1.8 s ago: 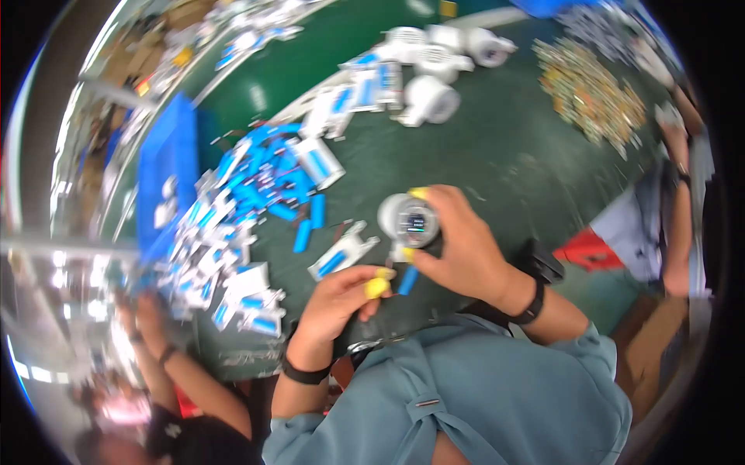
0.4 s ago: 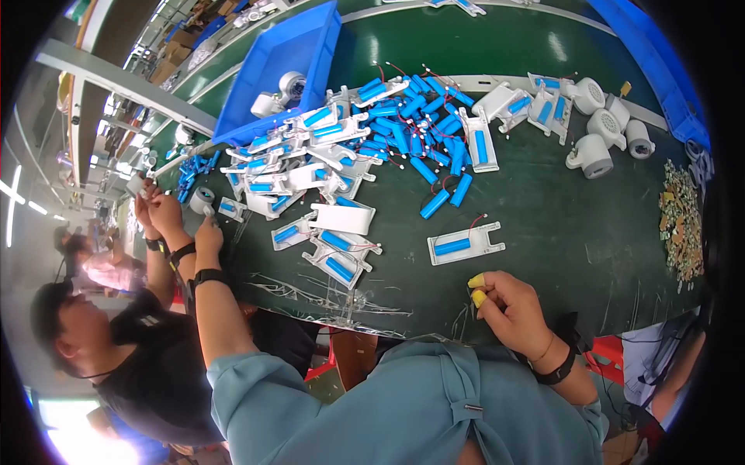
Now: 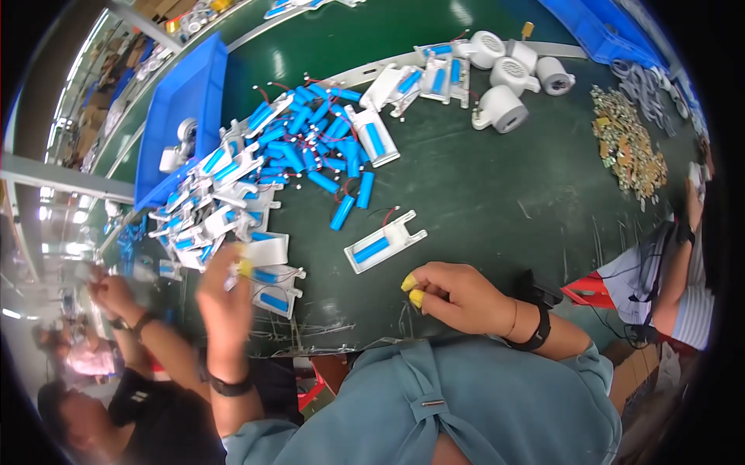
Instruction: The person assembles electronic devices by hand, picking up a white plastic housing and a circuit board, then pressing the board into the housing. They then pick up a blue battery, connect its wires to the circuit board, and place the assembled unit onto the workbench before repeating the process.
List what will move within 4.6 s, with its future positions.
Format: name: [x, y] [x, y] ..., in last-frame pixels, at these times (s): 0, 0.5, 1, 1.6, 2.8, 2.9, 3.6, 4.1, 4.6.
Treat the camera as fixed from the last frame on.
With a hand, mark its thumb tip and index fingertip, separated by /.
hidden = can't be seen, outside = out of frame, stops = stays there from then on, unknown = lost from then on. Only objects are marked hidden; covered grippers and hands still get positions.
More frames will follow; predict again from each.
white fan head with wired circuit board: [502, 109] [502, 109] [499, 111] [469, 212] [461, 221] [460, 222] [457, 220] [456, 222] [446, 224]
white housing with blue battery: [383, 243] [396, 245] [391, 272] [399, 302] [408, 314] [409, 314] [406, 307] [399, 301] [395, 297]
left hand: [237, 271]/[232, 251] [378, 238]/[384, 221] [378, 264]/[383, 251] [394, 293]/[399, 280] [406, 294]/[418, 282] [407, 294]/[419, 283] [414, 306]/[423, 288] [406, 297]/[415, 278] [416, 296]/[417, 282]
right hand: [424, 297]/[412, 285] [495, 152]/[479, 158] [481, 135]/[466, 144] [442, 271]/[433, 280] [441, 291]/[442, 306] [441, 292]/[443, 306] [439, 289]/[440, 297] [431, 298]/[439, 293] [420, 298]/[434, 293]

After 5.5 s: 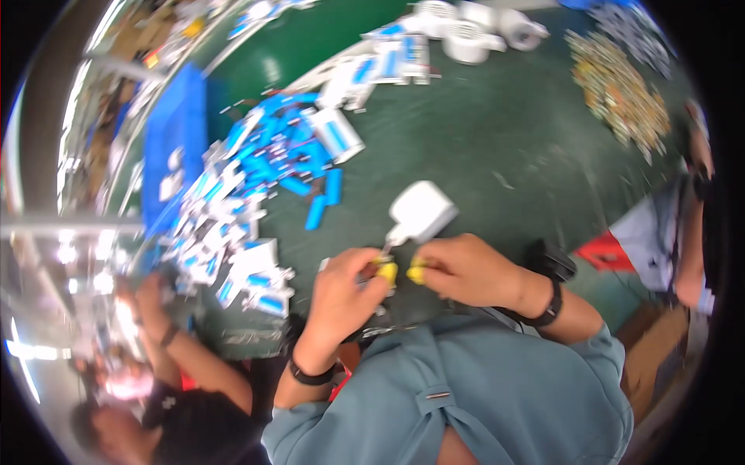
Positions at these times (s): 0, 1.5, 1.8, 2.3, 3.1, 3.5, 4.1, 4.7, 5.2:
white fan head with wired circuit board: [421, 213] [187, 305] stops
white housing with blue battery: [361, 279] [200, 334] [216, 333] stops
white fan head with wired circuit board: [468, 42] [468, 42] [468, 42] [468, 42] [464, 48] [428, 130] [426, 134] [422, 215] [420, 216]
white housing with blue battery: [336, 135] [336, 135] [336, 135] [336, 135] [360, 260] [371, 255] [361, 274] [374, 291] [374, 300]
left hand: [377, 275]/[375, 258] [184, 313]/[188, 308] [211, 308]/[210, 309] [364, 218]/[348, 176] [341, 292]/[335, 273] [354, 250]/[349, 224] [348, 271]/[347, 246] [359, 281]/[363, 266] [380, 289]/[380, 274]
right hand: [421, 275]/[424, 269] [439, 271]/[434, 272] [439, 272]/[428, 270] [442, 275]/[437, 274] [486, 71]/[490, 56] [455, 189]/[458, 154] [474, 194]/[475, 171] [416, 270]/[407, 274] [404, 280]/[400, 285]

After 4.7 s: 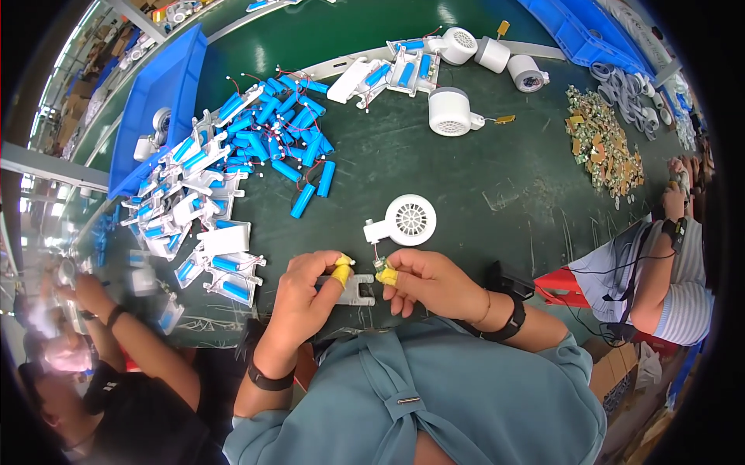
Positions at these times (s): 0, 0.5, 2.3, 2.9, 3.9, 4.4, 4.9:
white housing with blue battery: [349, 289] [351, 298] [343, 309] [352, 305] [343, 287] [349, 304] [339, 289]
left hand: [333, 279]/[340, 263] [355, 288]/[360, 273] [355, 289]/[357, 275] [350, 289]/[354, 277] [359, 293]/[367, 273] [361, 287]/[361, 264] [350, 280]/[352, 258]
right hand: [393, 274]/[382, 277] [382, 282]/[376, 287] [383, 282]/[375, 283] [380, 285]/[373, 280] [381, 284]/[379, 275] [383, 290]/[373, 270] [424, 267]/[426, 250]

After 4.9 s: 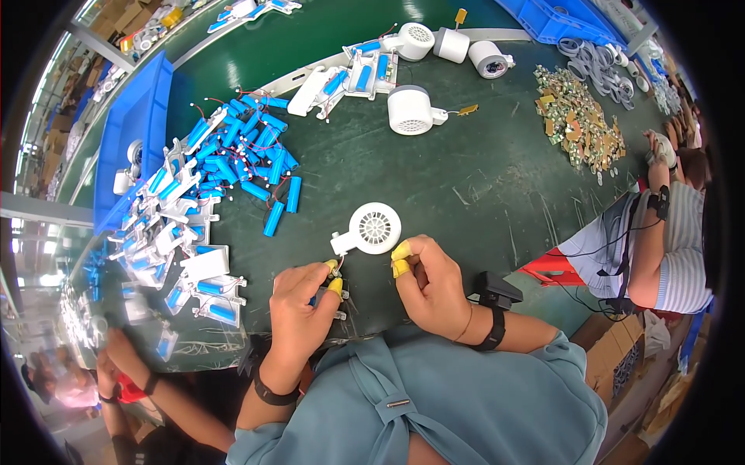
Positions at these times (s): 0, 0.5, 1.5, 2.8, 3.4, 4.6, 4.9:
white fan head with wired circuit board: [372, 229] [372, 229] [388, 232] [110, 307] stops
white housing with blue battery: [319, 301] [318, 300] [344, 314] [134, 334] hidden [133, 336] [133, 336]
white fan head with wired circuit board: [411, 110] [411, 110] [411, 110] [411, 110] [411, 110] [408, 189] [407, 190]
white housing with blue battery: [206, 264] [206, 264] [206, 264] [206, 264] [216, 260] [317, 265] [317, 265]
left hand: [330, 290]/[330, 268] [333, 292]/[330, 270] [327, 300]/[335, 282] [115, 315]/[113, 315] [216, 279]/[215, 243] [240, 323]/[234, 293] [286, 309]/[289, 289]
right hand: [402, 270]/[401, 253] [397, 268]/[412, 229] [364, 267]/[393, 207] [381, 275]/[385, 220] [398, 267]/[396, 226] [399, 246]/[389, 247] [396, 252]/[385, 253]

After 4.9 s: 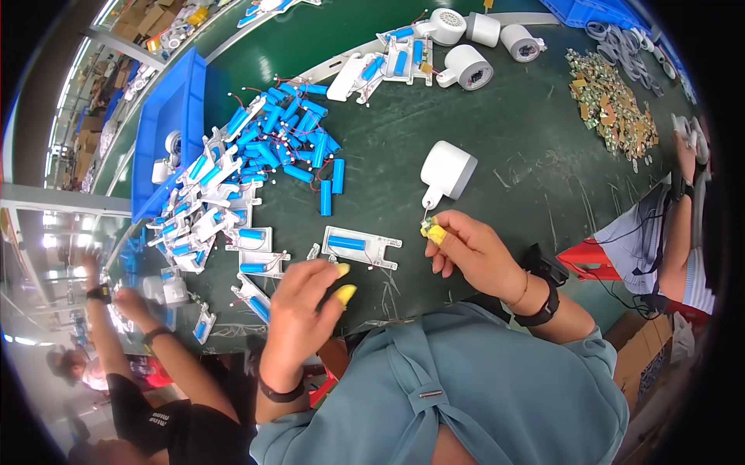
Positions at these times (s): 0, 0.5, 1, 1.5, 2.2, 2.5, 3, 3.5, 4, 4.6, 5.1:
white fan head with wired circuit board: [447, 172] [441, 179] [439, 184] [439, 188] [440, 189] [441, 187] [439, 185] [429, 188] [413, 188] [396, 195] [406, 195]
white housing with blue battery: [360, 248] [370, 258] [386, 254] [379, 249] [376, 247] [378, 252] [373, 251] [374, 240] [375, 243] [362, 251] [368, 248]
left hand: [327, 291]/[331, 270] [367, 276]/[373, 262] [408, 275]/[410, 263] [405, 273]/[406, 254] [403, 268]/[405, 254] [402, 273]/[407, 254] [402, 271]/[406, 254] [403, 257]/[402, 241] [388, 256]/[389, 246] [363, 252]/[366, 244] [364, 247]/[370, 248]
right hand: [437, 234]/[426, 236] [433, 257]/[427, 258] [431, 268]/[422, 261] [433, 265]/[420, 267] [428, 264]/[417, 264] [432, 261]/[421, 256] [428, 260]/[421, 260] [413, 268]/[420, 265] [407, 272]/[413, 266] [430, 248]/[435, 247] [450, 230]/[474, 181]

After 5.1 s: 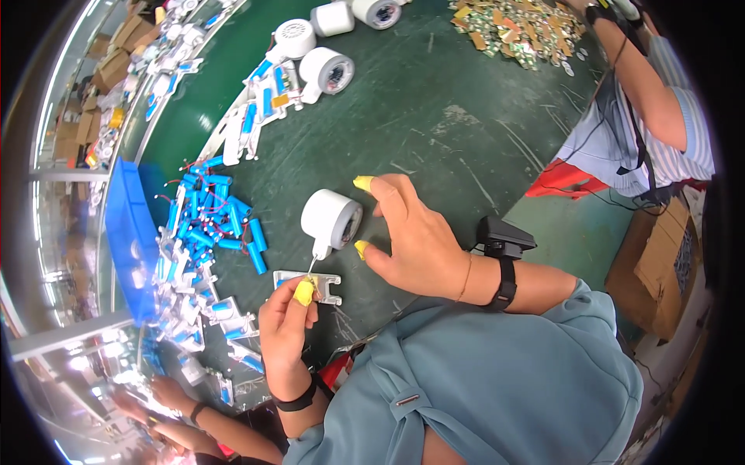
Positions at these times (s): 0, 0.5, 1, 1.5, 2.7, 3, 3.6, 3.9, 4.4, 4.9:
white fan head with wired circuit board: [331, 220] [344, 223] [352, 221] [346, 216] [337, 210] stops
left hand: [302, 289]/[312, 285] [332, 295]/[322, 279] [338, 296]/[321, 276] [343, 297]/[325, 274] [342, 286]/[337, 262] [342, 285]/[339, 263] [338, 289]/[338, 264] [336, 289]/[338, 266] [332, 285]/[325, 264] [346, 286]/[333, 263]
right hand: [369, 244]/[366, 190] [359, 253]/[355, 192] [370, 249]/[365, 192] [365, 283]/[348, 272] [366, 284]/[360, 287] [367, 286]/[369, 289] [367, 287]/[370, 290] [367, 287]/[372, 291] [363, 286]/[359, 281] [360, 292]/[345, 263]

